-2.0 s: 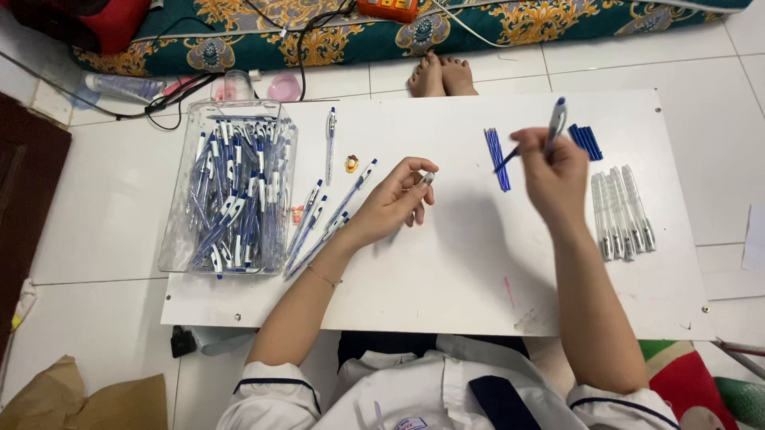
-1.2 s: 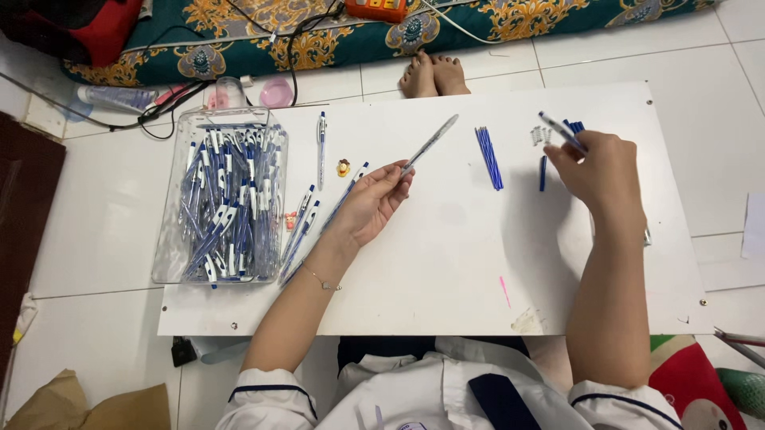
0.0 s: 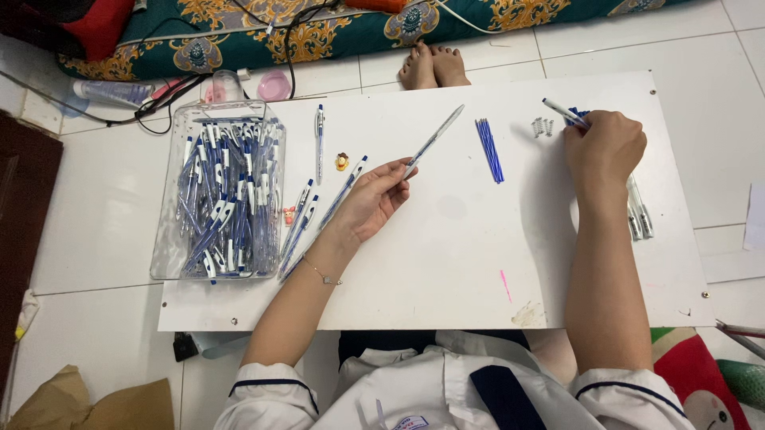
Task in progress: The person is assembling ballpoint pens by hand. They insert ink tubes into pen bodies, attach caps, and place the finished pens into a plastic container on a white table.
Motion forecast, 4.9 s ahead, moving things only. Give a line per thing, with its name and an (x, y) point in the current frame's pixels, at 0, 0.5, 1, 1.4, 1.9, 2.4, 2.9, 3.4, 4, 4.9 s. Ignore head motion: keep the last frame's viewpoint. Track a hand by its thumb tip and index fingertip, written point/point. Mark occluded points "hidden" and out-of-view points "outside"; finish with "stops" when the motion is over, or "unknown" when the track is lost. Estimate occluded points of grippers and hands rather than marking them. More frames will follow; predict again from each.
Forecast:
blue and white ballpoint pen: (573, 117) (504, 152) (599, 130) (508, 148) (542, 126) (533, 123) (535, 128) (551, 132) (564, 171) (565, 129)
clear pen barrel with white clip: (434, 139) (453, 155) (541, 128) (489, 189) (551, 139) (546, 132) (548, 135) (565, 163) (585, 216) (584, 205)
blue and white ballpoint pen: hidden hidden hidden hidden (330, 253) (330, 253) (330, 253) (330, 253) (330, 253) (399, 211)
blue ink tube: hidden hidden (447, 175) (443, 176) (444, 184) (441, 179) (466, 153) (478, 153) (485, 154) (485, 154)
left hand: (404, 168)/(411, 161) (424, 180)/(435, 174) (427, 188)/(445, 187) (430, 191)/(444, 187) (437, 196)/(441, 201) (432, 198)/(433, 201) (463, 165)/(457, 172) (479, 167)/(474, 161) (438, 196)/(421, 186) (407, 169)/(420, 171)
right hand: (580, 133)/(587, 143) (477, 146)/(481, 125) (572, 102)/(540, 116) (458, 163)/(465, 158) (535, 143)/(548, 150) (533, 130)/(546, 133) (540, 142)/(547, 143) (548, 151)/(557, 157) (564, 211)/(574, 193) (561, 131)/(511, 150)

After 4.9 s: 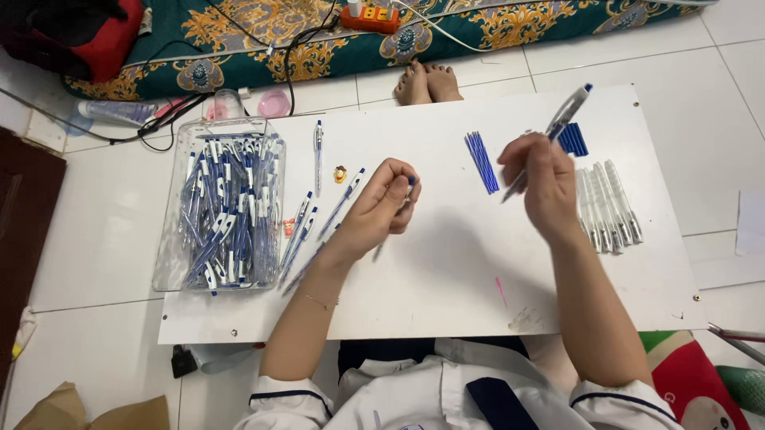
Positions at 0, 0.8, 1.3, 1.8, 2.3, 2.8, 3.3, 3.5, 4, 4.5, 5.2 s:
blue and white ballpoint pen: (550, 137) (488, 211) (473, 231) (497, 172) (586, 124) (547, 149) (552, 146) (556, 140) (566, 137) (566, 130) (532, 129)
blue and white ballpoint pen: (394, 217) (419, 190) (423, 192) (434, 201) (425, 223) (448, 212) (437, 137) (437, 139) (445, 146) (452, 151) (452, 153)
blue pen plunger: hidden hidden hidden hidden (547, 149) (534, 172) (541, 150) (548, 145) (556, 141) (554, 135) hidden
left hand: (401, 178)/(414, 180) (410, 176)/(419, 145) (418, 181)/(424, 152) (434, 196)/(447, 177) (434, 197)/(446, 179) (415, 178)/(415, 175) (401, 171)/(408, 163) (400, 170)/(408, 162) (406, 172)/(414, 165) (410, 175)/(417, 168) (411, 176)/(418, 170)
right hand: (546, 139)/(501, 159) (441, 198)/(448, 194) (428, 207)/(429, 202) (454, 176)/(446, 171) (552, 120)/(555, 121) (534, 174)/(548, 167) (555, 168)/(555, 164) (560, 162)/(558, 154) (569, 160)/(576, 149) (569, 152)/(574, 147) (542, 137)/(542, 127)

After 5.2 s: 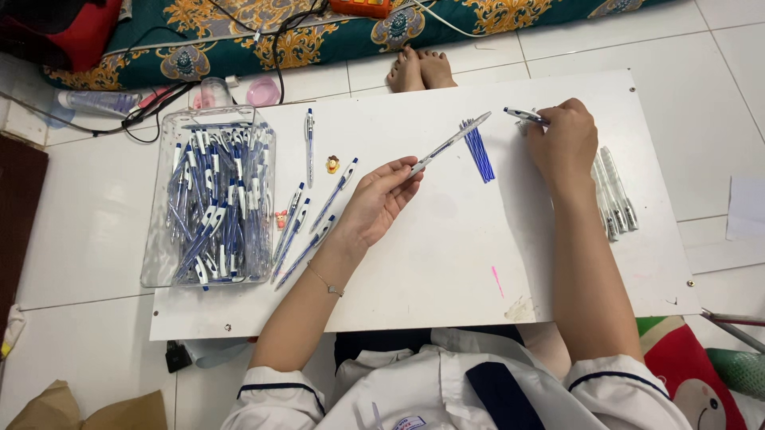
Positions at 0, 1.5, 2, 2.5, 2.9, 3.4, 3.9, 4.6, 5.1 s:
blue and white ballpoint pen: (531, 117) (530, 128) (548, 143) (495, 157) (520, 143) (507, 145) (525, 135) (538, 124) (543, 118)
blue and white ballpoint pen: (449, 142) (448, 132) (517, 119) (479, 150) (502, 134) (515, 147) (536, 134) (547, 118) (549, 119)
blue ink tube: hidden hidden (451, 175) (445, 166) (455, 175) (439, 157) (463, 160) (472, 154) (472, 153)
left hand: (407, 167)/(415, 161) (412, 166)/(421, 158) (434, 187)/(453, 188) (436, 185)/(449, 185) (445, 195)/(454, 195) (434, 170)/(434, 167) (458, 170)/(467, 159) (489, 190)/(470, 151) (488, 187)/(467, 149)
right hand: (540, 125)/(540, 115) (498, 113)/(494, 120) (512, 115)/(498, 119) (454, 159)/(456, 156) (467, 141)/(468, 139) (500, 160)/(510, 159) (519, 150)/(523, 143) (534, 137)/(539, 140) (545, 126)/(542, 132)

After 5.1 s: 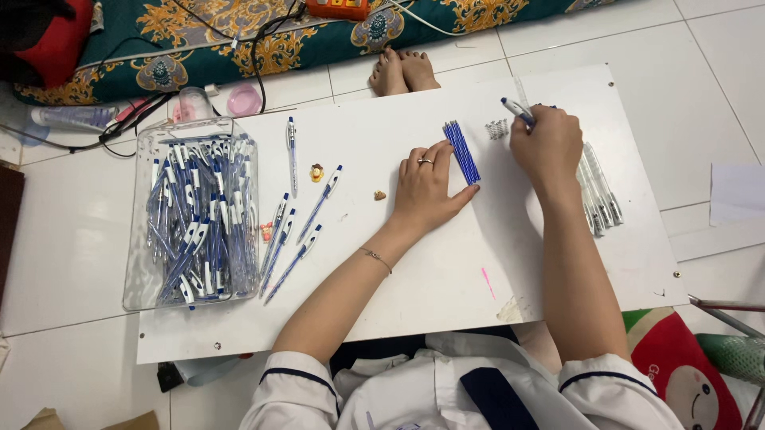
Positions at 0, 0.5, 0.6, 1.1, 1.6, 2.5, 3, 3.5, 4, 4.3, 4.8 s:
blue and white ballpoint pen: (525, 116) (520, 120) (531, 109) (549, 158) (538, 171) (564, 161) (503, 157) (476, 201) (463, 215) (498, 149) (518, 142)
blue and white ballpoint pen: (528, 119) (540, 115) (543, 114) (557, 186) (547, 199) stops
blue and white ballpoint pen: (320, 203) (320, 203) (320, 203) (320, 203) (320, 203) (322, 179) (397, 143) (418, 160) (418, 157) (425, 174) (423, 186)
blue pen plunger: hidden hidden hidden hidden hidden hidden hidden hidden hidden (452, 139) (458, 156)
left hand: (474, 188)/(451, 150) (471, 185)/(450, 147) (471, 185)/(449, 148) (471, 185)/(472, 147) (448, 189)/(427, 148) (327, 181)/(328, 167) (398, 155)/(399, 127) (420, 172)/(425, 144) (419, 171)/(424, 147) (428, 177)/(439, 152) (429, 185)/(449, 152)
right hand: (528, 123)/(524, 129) (524, 134)/(522, 133) (527, 119)/(531, 117) (538, 181)/(554, 166) (539, 209)/(553, 197) (550, 197)/(569, 196) (512, 165)/(482, 152) (438, 183)/(441, 177) (430, 186)/(425, 188) (468, 144)/(456, 131) (474, 136)/(466, 139)

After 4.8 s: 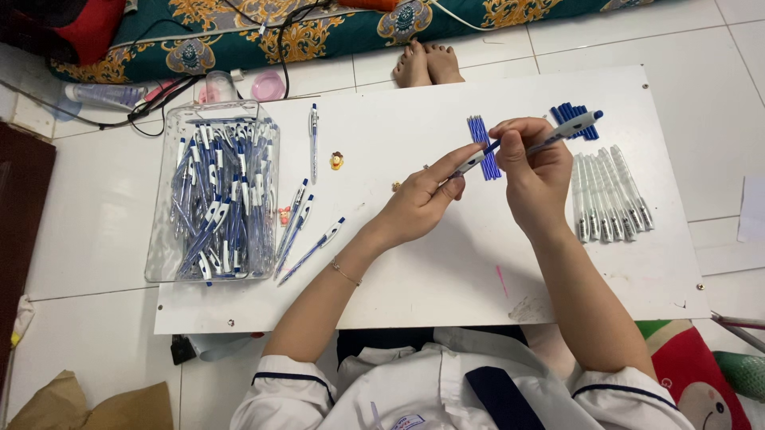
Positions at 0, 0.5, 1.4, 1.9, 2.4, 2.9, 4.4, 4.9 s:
blue and white ballpoint pen: (552, 137) (553, 139) (606, 88) (609, 84) (530, 130) (626, 119) (575, 158) (558, 208)
blue and white ballpoint pen: (452, 177) (450, 188) (485, 194) (472, 133) (515, 114) (597, 95) (570, 160) (558, 190)
blue pen plunger: (491, 147) (493, 148) (603, 121) (597, 121) (591, 122) stops
blue ink tube: hidden hidden hidden hidden (468, 168) (488, 160) (473, 149) (479, 150)
left hand: (457, 176)/(480, 144) (459, 183)/(483, 149) (450, 164)/(450, 161) (440, 156)/(448, 150) (461, 173)/(478, 171) (464, 182)/(482, 178) (471, 173)/(469, 168) (491, 194)/(507, 161)
right hand: (507, 129)/(498, 132) (506, 131)/(497, 134) (597, 99)/(604, 106) (571, 91)/(559, 88) (498, 119)/(490, 120) (594, 97)/(573, 91) (576, 174)/(581, 197) (566, 215)/(578, 188)

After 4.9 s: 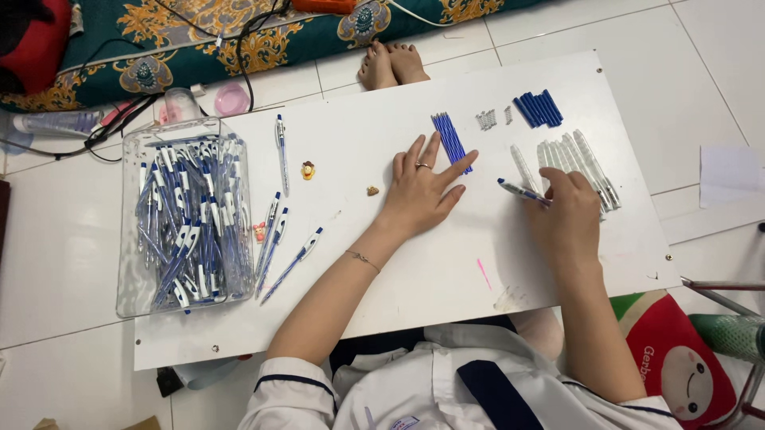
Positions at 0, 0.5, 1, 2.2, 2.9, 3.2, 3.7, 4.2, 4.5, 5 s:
blue and white ballpoint pen: (528, 195) (543, 189) (506, 188) (450, 215) (496, 182) (460, 174) (475, 172) (465, 176) (493, 159) (582, 51)
blue and white ballpoint pen: (526, 177) (541, 175) hidden (537, 190) stops
blue and white ballpoint pen: (292, 265) (292, 265) (292, 265) (386, 195) (398, 202) (391, 209) (393, 210) (389, 227) (390, 233) (425, 225)
blue pen plunger: hidden hidden hidden hidden hidden (409, 178) (416, 183) (413, 182) (430, 167) (564, 97)
left hand: (462, 187)/(475, 154) (456, 190)/(473, 167) (376, 226)/(359, 205) (382, 196)/(399, 155) (395, 203)/(415, 172) (395, 195)/(421, 181) (403, 198)/(419, 183) (401, 197)/(417, 198) (400, 203)/(423, 191) (395, 191)/(401, 192)
right hand: (537, 200)/(545, 173) (551, 198)/(555, 181) (502, 170)/(487, 153) (400, 203)/(407, 199) (466, 152)/(440, 176) (410, 182)/(406, 174) (421, 169)/(419, 170) (413, 176)/(411, 173) (444, 149)/(438, 145) (586, 72)/(603, 87)

